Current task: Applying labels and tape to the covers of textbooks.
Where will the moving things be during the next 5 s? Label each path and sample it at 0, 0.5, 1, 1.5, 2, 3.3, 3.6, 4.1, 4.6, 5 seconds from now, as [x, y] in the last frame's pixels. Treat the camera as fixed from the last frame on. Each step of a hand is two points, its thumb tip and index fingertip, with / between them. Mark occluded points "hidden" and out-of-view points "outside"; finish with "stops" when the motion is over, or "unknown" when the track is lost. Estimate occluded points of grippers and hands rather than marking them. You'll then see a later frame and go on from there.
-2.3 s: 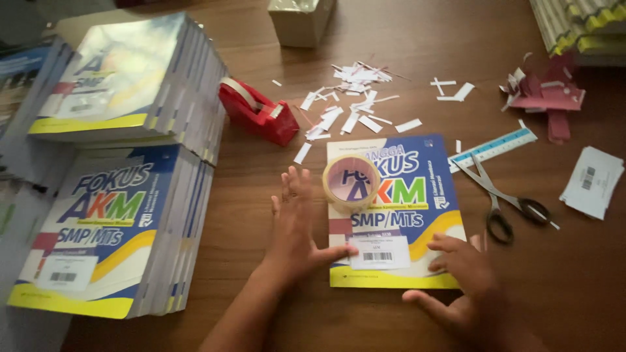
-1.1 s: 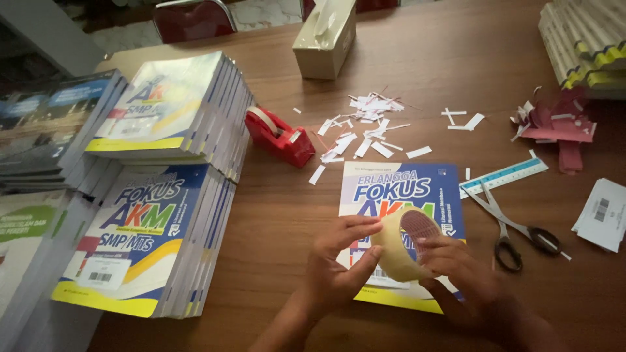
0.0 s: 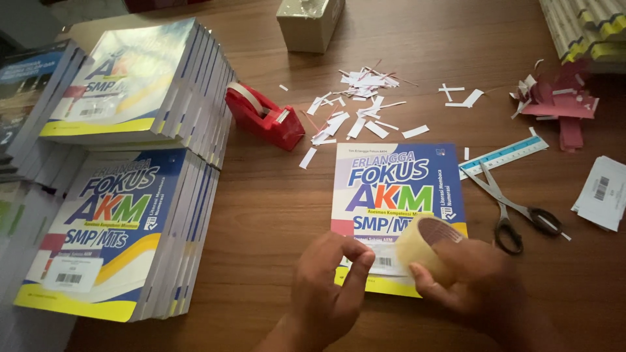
roll of clear packing tape: [430, 250] [434, 255] [432, 235] [440, 258] [440, 261] [437, 261] stops
left hand: [366, 253]/[363, 256] [353, 241]/[352, 238] [348, 231]/[345, 233] [352, 249]/[349, 250] [352, 261]/[350, 249] [352, 259]/[348, 244] [352, 260]/[348, 247] [350, 259]/[348, 247] [352, 260]/[354, 252] [373, 272]/[375, 236]
right hand: [419, 273]/[426, 242] [448, 294]/[450, 247] [448, 274]/[431, 215] [453, 298]/[430, 243] [445, 300]/[421, 248] [429, 296]/[412, 247] [427, 294]/[408, 244] [426, 294]/[409, 244] [423, 295]/[408, 245] [426, 306]/[408, 241]

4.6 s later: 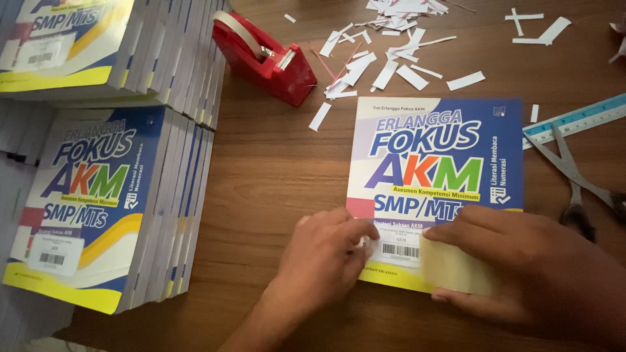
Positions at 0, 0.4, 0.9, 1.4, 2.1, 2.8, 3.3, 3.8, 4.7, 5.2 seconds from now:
roll of clear packing tape: [468, 265] [470, 266] [468, 265] [512, 272] [511, 271] [522, 270] [531, 278] [531, 278] [524, 255] [522, 254]
black-handled scissors: [575, 179] [575, 179] [575, 179] [575, 179] [575, 179] [575, 179] [577, 177] [618, 211] [504, 279] [461, 305]
left hand: [364, 248]/[367, 239] [388, 269]/[394, 227] [422, 314]/[386, 232] [424, 332]/[397, 234] outside/[435, 240] outside/[446, 231] [467, 341]/[439, 232] [456, 330]/[461, 236] [496, 237]/[491, 173] [491, 231]/[495, 175]
right hand: [448, 298]/[435, 237] [451, 313]/[436, 233] [482, 293]/[467, 249] [507, 299]/[489, 225] [495, 312]/[489, 220] [528, 296]/[510, 239] [587, 223]/outside outside unknown

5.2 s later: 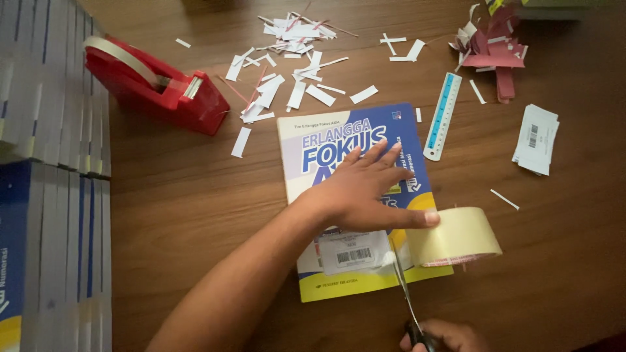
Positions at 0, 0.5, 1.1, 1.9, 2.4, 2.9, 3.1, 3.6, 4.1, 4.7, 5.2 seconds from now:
roll of clear packing tape: [454, 237] [450, 240] [450, 243] [452, 243] [451, 246] [447, 241] [448, 244] [433, 193] [400, 128] stops
black-handled scissors: [407, 296] [403, 293] [405, 291] [404, 290] [405, 291] [412, 328] [543, 319] [509, 173] [377, 164] [408, 168] [417, 163]
left hand: [429, 224]/[409, 176] [426, 230]/[406, 175] [425, 233]/[407, 175] [428, 233]/[407, 176] [429, 235]/[409, 176] [433, 225]/[408, 173] [438, 223]/[413, 174] [392, 226]/[380, 177] [422, 341]/[365, 238] [451, 343]/[399, 228] [358, 265]/[346, 230]
right hand: [413, 346]/[407, 346] [406, 344]/[404, 344] [407, 345]/[407, 347] [405, 346]/[408, 348] [403, 346]/[407, 346] [483, 347]/[478, 333] [527, 326]/[508, 301] [460, 218]/[464, 189] [396, 193]/[414, 163] [405, 200]/[403, 177] [414, 201]/[406, 181]

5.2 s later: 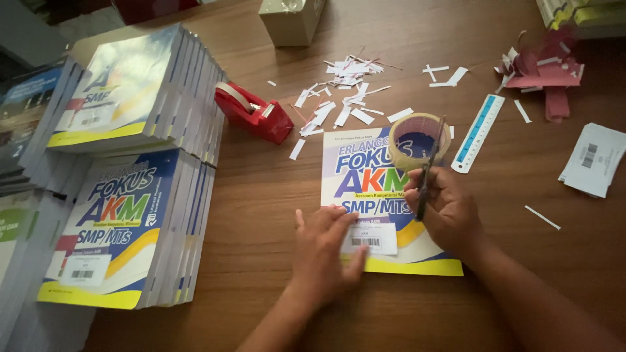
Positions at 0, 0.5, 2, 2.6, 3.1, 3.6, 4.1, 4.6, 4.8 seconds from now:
black-handled scissors: [428, 168] [422, 163] [435, 167] [428, 165] [428, 166] [489, 121] [503, 138] [478, 152] [484, 155]
left hand: [362, 244]/[355, 214] [406, 249]/[379, 206] [391, 248]/[380, 229] [396, 225]/[383, 230] [388, 201]/[378, 213] [341, 205]/[346, 181] [345, 231]/[307, 181] [348, 218]/[329, 193] [342, 209]/[328, 186]
right hand: [408, 195]/[409, 179] [403, 197]/[406, 177] [412, 194]/[415, 175] [406, 203]/[414, 177] [406, 201]/[418, 173] [473, 159]/[504, 135] [504, 163]/[529, 145] [491, 166]/[504, 156] [453, 176]/[460, 147]

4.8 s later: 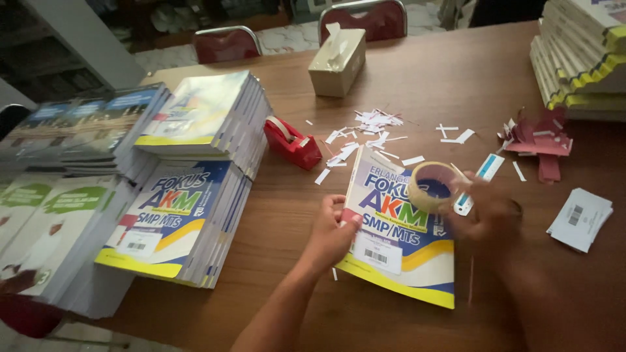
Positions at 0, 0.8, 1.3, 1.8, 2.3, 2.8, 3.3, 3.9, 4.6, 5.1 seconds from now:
blue and yellow Fokus AKM textbook with barcode label: [401, 223] [302, 253] [284, 262] [187, 223] [152, 208] stops
blue and yellow Fokus AKM textbook without label: [606, 20] [606, 20] [606, 20] [606, 20] [606, 20] [606, 20] [606, 20] [606, 20] outside [625, 59]
left hand: [357, 221]/[347, 202] [224, 279]/[231, 252] outside/[193, 321] [98, 295]/[88, 274] [159, 289]/[99, 276] [192, 293]/[120, 285] unknown
right hand: [452, 208]/[459, 184] [360, 270]/[343, 258] [334, 277]/[332, 257] [206, 243]/[206, 238] [168, 243]/[190, 202] [179, 236]/[194, 198] [374, 206]/[376, 183] [592, 177]/[610, 154] [597, 51]/[616, 37] outside

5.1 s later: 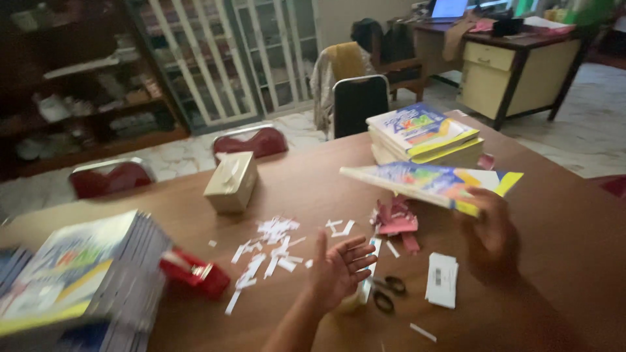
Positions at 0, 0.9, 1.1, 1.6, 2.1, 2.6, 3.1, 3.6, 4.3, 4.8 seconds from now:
black-handled scissors: [377, 285] [377, 285] [377, 285] [377, 285] [377, 285] [377, 285] [377, 285] [377, 285] [383, 292] [411, 297]
blue and yellow Fokus AKM textbook without label: [430, 184] outside outside outside [294, 333] stops
pink paper strip: [410, 242] [410, 242] [410, 242] [410, 242] [410, 242] [418, 238] [418, 234] [415, 223] [381, 264] [377, 266]
left hand: [319, 231]/[366, 240] outside outside outside/[262, 330] [402, 299]/[395, 274] [410, 286]/[401, 266] [411, 287]/[401, 266] [407, 274]/[396, 248] [375, 254]/[378, 258] [372, 257]/[379, 255]
right hand: [459, 216]/[465, 200] outside outside [374, 313]/[374, 294] [420, 242]/[424, 229] [422, 239]/[428, 234] [430, 238]/[431, 234] [425, 224]/[425, 224] [399, 289]/[403, 278] [409, 303]/[418, 303]

